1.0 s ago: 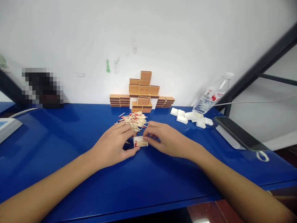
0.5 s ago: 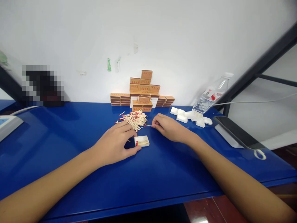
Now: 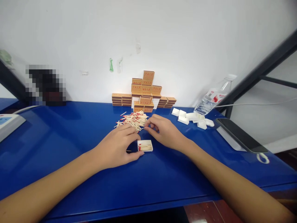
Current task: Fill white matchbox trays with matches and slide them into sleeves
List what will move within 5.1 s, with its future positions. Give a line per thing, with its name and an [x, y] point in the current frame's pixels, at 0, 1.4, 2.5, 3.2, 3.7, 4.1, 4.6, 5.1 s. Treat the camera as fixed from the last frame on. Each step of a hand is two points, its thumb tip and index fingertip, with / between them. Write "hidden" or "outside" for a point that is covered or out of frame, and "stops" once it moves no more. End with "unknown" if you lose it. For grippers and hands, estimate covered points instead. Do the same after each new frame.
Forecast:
white matchbox tray: [145, 146] [141, 137] [136, 125] [128, 112] [130, 114] stops
small bunch of red-tipped matches: hidden hidden hidden hidden [128, 136] [122, 140] [122, 150] [119, 160]
left hand: [142, 152]/[139, 144] [140, 142]/[137, 136] [135, 130]/[130, 123] [127, 117]/[122, 113] [128, 119]/[124, 115] [128, 119]/[125, 115] [129, 119]/[124, 115] [131, 120]/[125, 116]
right hand: [146, 128]/[146, 129] [146, 124]/[145, 124] [151, 119]/[151, 120] [133, 140]/[133, 139] [133, 137]/[135, 139] [125, 141]/[128, 140] [124, 148]/[128, 151] [124, 157]/[127, 159]

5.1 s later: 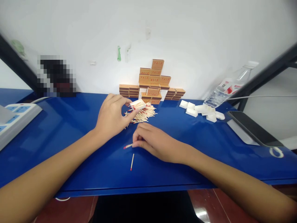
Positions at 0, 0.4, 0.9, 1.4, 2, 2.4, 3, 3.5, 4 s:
white matchbox tray: [138, 105] [138, 104] [140, 110] [146, 123] [140, 110] [142, 116] [148, 120] [153, 133] [151, 137]
red-tipped match: [132, 162] [131, 161] [135, 150] hidden hidden hidden hidden hidden hidden
small bunch of red-tipped matches: [129, 146] [127, 159] [135, 149] hidden hidden hidden hidden hidden hidden
left hand: [139, 110]/[133, 106] [139, 109]/[133, 106] [139, 115]/[135, 109] [148, 129]/[147, 122] [138, 115]/[135, 108] [142, 121]/[139, 113] [147, 126]/[145, 117] [152, 136]/[151, 129] [149, 141]/[147, 134]
right hand: [133, 144]/[136, 146] [132, 160]/[131, 158] [138, 149]/[142, 149] [150, 123]/[151, 125] [142, 126]/[142, 127] [155, 113]/[152, 113] [150, 114]/[151, 114] [158, 111]/[157, 112] [148, 117]/[150, 115]

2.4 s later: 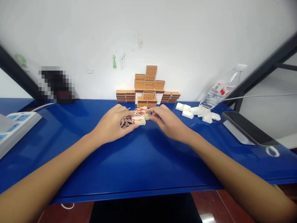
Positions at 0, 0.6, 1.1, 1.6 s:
white matchbox tray: [138, 121] [144, 124] [149, 137] [148, 140]
left hand: [138, 125]/[135, 118] [142, 130]/[141, 121] [148, 140]/[147, 133] [146, 145]/[144, 138]
right hand: [151, 117]/[148, 117] [146, 118]/[146, 119] [154, 115]/[153, 116] [144, 120]/[147, 119]

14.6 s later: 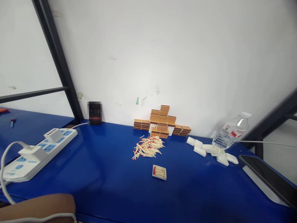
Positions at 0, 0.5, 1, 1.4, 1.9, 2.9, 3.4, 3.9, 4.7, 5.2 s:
white matchbox tray: [159, 172] [159, 172] [159, 167] [157, 168] [162, 174] [159, 166] [158, 159] [159, 159] [158, 155] [159, 157]

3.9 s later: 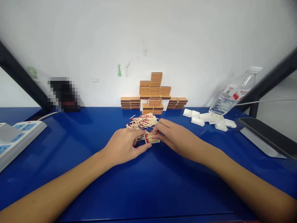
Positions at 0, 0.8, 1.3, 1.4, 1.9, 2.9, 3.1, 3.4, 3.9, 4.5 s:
white matchbox tray: [152, 139] [151, 135] [152, 137] [152, 137] [153, 138] [153, 145] [153, 144] [154, 145] [152, 144] [156, 146]
red-tipped match: hidden hidden hidden hidden hidden [157, 133] [157, 134] [156, 136] [152, 141] hidden
left hand: [150, 145]/[147, 137] [149, 142]/[145, 134] [151, 144]/[148, 135] [151, 143]/[149, 134] [151, 145]/[150, 135] [151, 150]/[149, 141] [150, 150]/[149, 140] [150, 150]/[150, 140] [149, 148]/[149, 140] [152, 152]/[151, 142]
right hand: [156, 136]/[156, 138] [162, 130]/[164, 134] [157, 136]/[155, 136] [157, 137]/[155, 138] [158, 136]/[155, 138] [160, 132]/[163, 136] [159, 134]/[163, 137] [158, 134]/[162, 138] [157, 139]/[159, 143] [159, 128]/[159, 128]

